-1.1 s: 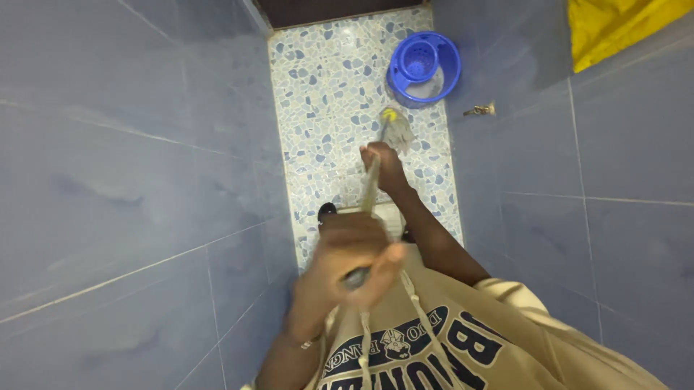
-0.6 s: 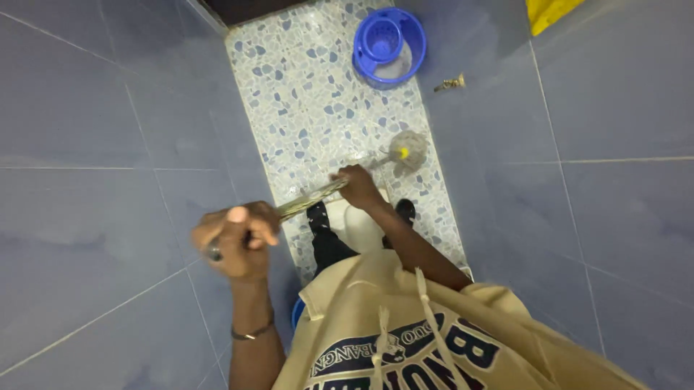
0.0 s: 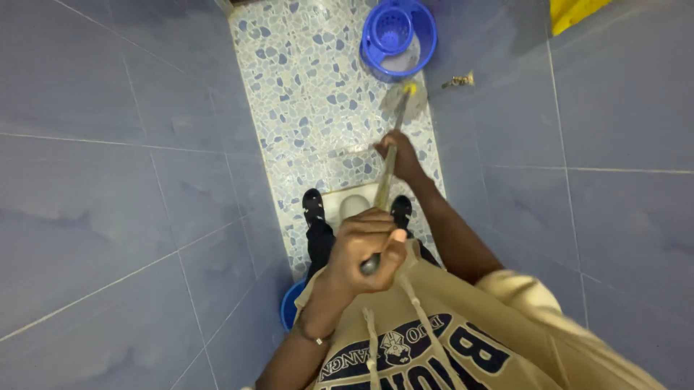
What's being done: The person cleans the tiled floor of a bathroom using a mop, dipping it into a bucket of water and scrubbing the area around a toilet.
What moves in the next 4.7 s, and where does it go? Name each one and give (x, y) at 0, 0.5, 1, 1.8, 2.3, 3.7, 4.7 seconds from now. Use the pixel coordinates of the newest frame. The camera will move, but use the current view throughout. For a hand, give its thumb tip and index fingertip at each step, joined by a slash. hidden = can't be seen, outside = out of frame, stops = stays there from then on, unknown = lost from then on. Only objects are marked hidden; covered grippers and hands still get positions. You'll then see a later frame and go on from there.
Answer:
string mop with long handle and yellow connector: (389, 165) (342, 203) (348, 176) (336, 174) (248, 184) (324, 109) outside
left hand: (397, 240)/(384, 262) (360, 286)/(346, 305) (421, 281)/(389, 285) (410, 289)/(393, 290) (254, 288)/(254, 280) (354, 215)/(368, 201) (328, 67)/(321, 64)
right hand: (374, 147)/(387, 154) (343, 174)/(339, 176) (340, 171)/(342, 162) (331, 170)/(335, 166) (250, 188)/(259, 182) (336, 126)/(333, 129) (329, 55)/(302, 84)

